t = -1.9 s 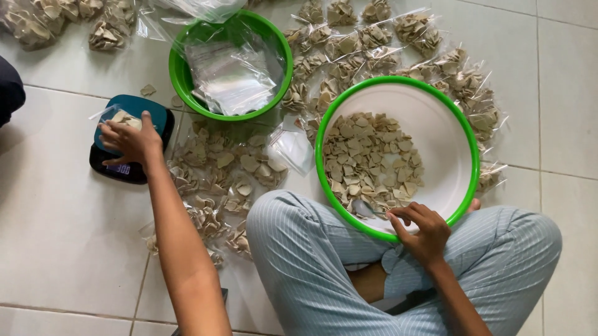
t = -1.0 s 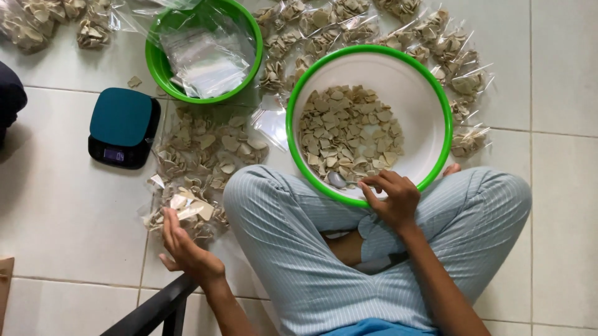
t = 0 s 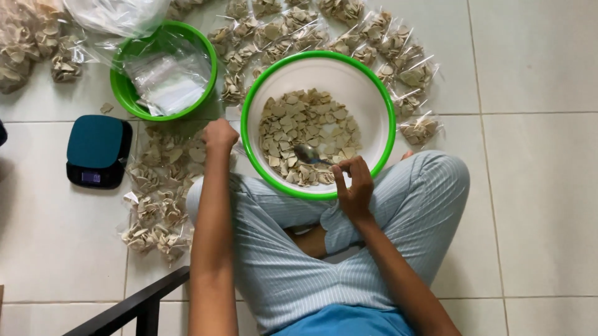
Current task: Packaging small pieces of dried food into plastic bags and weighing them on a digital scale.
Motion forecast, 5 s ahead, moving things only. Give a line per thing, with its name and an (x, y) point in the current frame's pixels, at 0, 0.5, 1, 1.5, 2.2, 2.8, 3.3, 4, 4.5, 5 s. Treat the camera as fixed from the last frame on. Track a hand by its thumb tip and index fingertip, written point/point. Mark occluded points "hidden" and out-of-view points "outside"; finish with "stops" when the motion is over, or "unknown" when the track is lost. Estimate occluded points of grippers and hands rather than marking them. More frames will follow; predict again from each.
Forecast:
small clear plastic bag for chips: hidden (231, 130) (217, 107) (317, 152) (322, 149) (316, 155) (319, 166) (312, 161) (315, 155) (303, 155)
metal spoon: (319, 160) (383, 145) (390, 137) (356, 101) (355, 109) (348, 113) (358, 112) (362, 113) (355, 128) (329, 136)
left hand: (231, 133)/(226, 133) (234, 145)/(224, 138) (217, 116)/(174, 101) (335, 165)/(301, 121) (310, 139)/(312, 140) (306, 147)/(299, 134) (315, 154)/(317, 144) (289, 145)/(306, 135) (285, 145)/(301, 138) (276, 138)/(283, 145)
right hand: (334, 165)/(337, 171) (365, 156)/(373, 167) (360, 154)/(375, 159) (327, 139)/(331, 134) (327, 151)/(336, 136) (330, 154)/(342, 140) (336, 148)/(348, 136) (336, 155)/(348, 137) (313, 174)/(330, 146) (336, 153)/(312, 157)

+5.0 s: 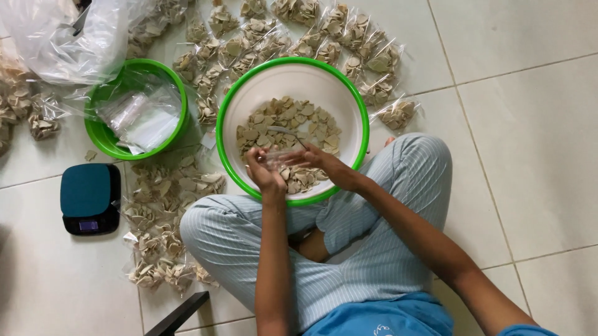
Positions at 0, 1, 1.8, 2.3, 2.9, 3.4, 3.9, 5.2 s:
small clear plastic bag for chips: (278, 159) (268, 151) (275, 151) (280, 150) (276, 149) (275, 150) (278, 149) (277, 141)
metal spoon: (295, 136) (314, 154) (327, 134) (285, 121) (313, 155) (319, 167) (316, 122) (329, 165)
left hand: (252, 148)/(260, 153) (245, 146)/(253, 147) (256, 145)/(261, 149) (263, 145)/(271, 149) (253, 145)/(261, 149) (252, 145)/(260, 149) (258, 145)/(266, 148) (265, 142)/(258, 130)
right hand: (304, 152)/(285, 160) (331, 162)/(321, 163) (335, 132)/(332, 139) (303, 115)/(290, 114) (331, 158)/(322, 153) (327, 163)/(323, 170) (326, 119)/(324, 129) (337, 163)/(344, 169)

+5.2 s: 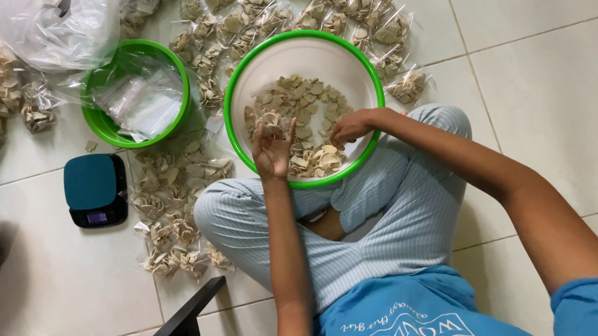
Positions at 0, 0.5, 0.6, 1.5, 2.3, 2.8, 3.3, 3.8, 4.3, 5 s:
small clear plastic bag for chips: (273, 125) (275, 126) (276, 124) (273, 120) (273, 108) (277, 109) (277, 107) (271, 103) (286, 101) (289, 101)
metal spoon: (328, 147) (322, 107) (313, 88) (330, 95) (326, 148) (318, 79) (278, 70) (317, 61) (304, 24) (290, 30)
left hand: (260, 126)/(252, 115) (264, 127)/(253, 118) (264, 128)/(254, 117) (251, 124)/(270, 109) (266, 121)/(258, 107) (272, 121)/(263, 105) (270, 123)/(263, 104) (270, 125)/(263, 112) (289, 117)/(275, 103) (285, 116)/(280, 105)
right hand: (336, 145)/(343, 151) (327, 92)/(336, 106) (320, 73)/(328, 89) (350, 104)/(342, 94) (334, 142)/(333, 149) (329, 64)/(334, 81) (301, 52)/(302, 57) (342, 49)/(345, 50) (294, 87)/(318, 67) (293, 85)/(312, 72)

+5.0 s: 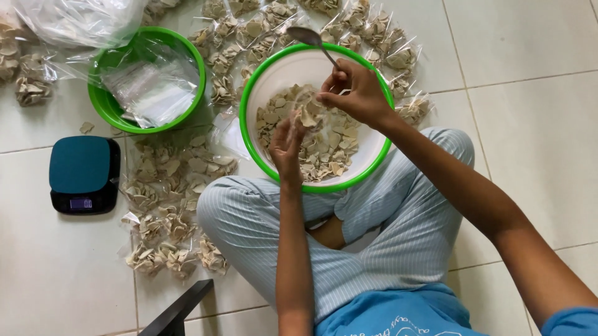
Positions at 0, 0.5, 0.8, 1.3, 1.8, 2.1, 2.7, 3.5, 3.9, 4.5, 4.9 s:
small clear plastic bag for chips: (307, 113) (300, 116) (315, 122) (320, 130) (316, 144) (326, 157) (315, 142) (86, 158) (83, 164) (59, 175) (59, 175)
metal spoon: (321, 49) (317, 48) (334, 65) (332, 73) (364, 83) (368, 110) (387, 122) (325, 166) stops
left hand: (302, 127)/(296, 116) (292, 125)/(273, 108) (310, 127)/(301, 118) (300, 126)/(300, 122) (298, 144)/(291, 137) (321, 160)/(300, 129) (306, 157)/(294, 139) (82, 167)/(64, 167) (72, 170)/(57, 166) (85, 130)/(78, 118) (73, 136)/(55, 131)
right hand: (316, 98)/(336, 88) (318, 99)/(332, 88) (331, 108)/(337, 101) (338, 107)/(351, 108) (332, 141)/(350, 121) (338, 153)/(354, 140) (364, 147)/(367, 149) (339, 175)/(347, 179) stops

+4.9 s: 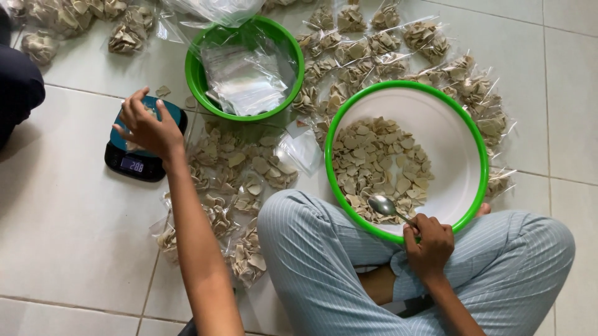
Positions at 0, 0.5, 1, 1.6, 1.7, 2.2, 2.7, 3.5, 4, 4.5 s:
small clear plastic bag for chips: (134, 138) (145, 117) (135, 98) (341, 124) (352, 133) (368, 139) (368, 141) (373, 144) (381, 151) (387, 154)
metal spoon: (395, 212) (396, 213) (405, 210) (385, 194) (382, 199) (388, 197) (382, 194) (389, 192) (439, 156) (421, 142)
left hand: (159, 103)/(147, 93) (165, 118)/(125, 119) (135, 102)/(127, 108) (354, 129)/(313, 128) (362, 142)/(326, 132) (368, 150)/(342, 124) (365, 151)/(344, 125) (369, 155)/(349, 126) (378, 156)/(364, 130) (382, 162)/(372, 131)
right hand: (409, 225)/(411, 232) (410, 225)/(412, 232) (416, 221)/(415, 227) (397, 199)/(392, 196) (392, 204)/(388, 201) (401, 196)/(391, 192) (395, 195)/(389, 193) (401, 192)/(391, 187) (466, 149)/(452, 148) (434, 129)/(438, 132)

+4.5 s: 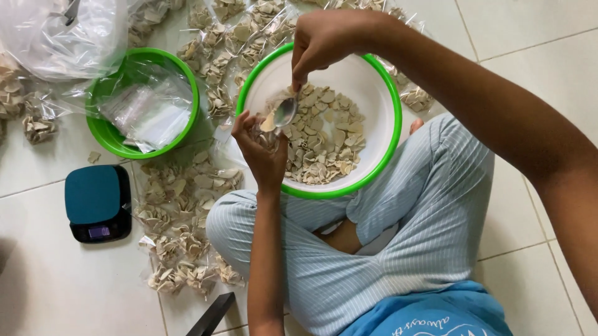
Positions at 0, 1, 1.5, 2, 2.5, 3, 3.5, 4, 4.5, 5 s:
small clear plastic bag for chips: (265, 129) (265, 131) (95, 184) (89, 192) (93, 187) (96, 188) (88, 190) (114, 250) (148, 252) (147, 268)
metal spoon: (291, 103) (346, 114) (337, 166) (339, 166) (341, 167) (341, 167) (341, 168) (340, 167) (340, 167) (350, 165)
left hand: (280, 133)/(248, 113) (279, 136)/(241, 115) (111, 180)/(79, 194) (105, 190)/(80, 201) (108, 175)/(51, 209) (111, 177)/(53, 212) (99, 193)/(86, 198) (120, 253)/(114, 257) (140, 260)/(125, 256) (223, 135)/(229, 127)
right hand: (294, 86)/(302, 87) (349, 105)/(350, 107) (353, 174)/(346, 166) (359, 171)/(348, 164) (360, 171)/(351, 165) (360, 171)/(352, 167) (360, 171)/(350, 166) (355, 172)/(350, 166) (352, 173)/(346, 166) (356, 170)/(349, 164)

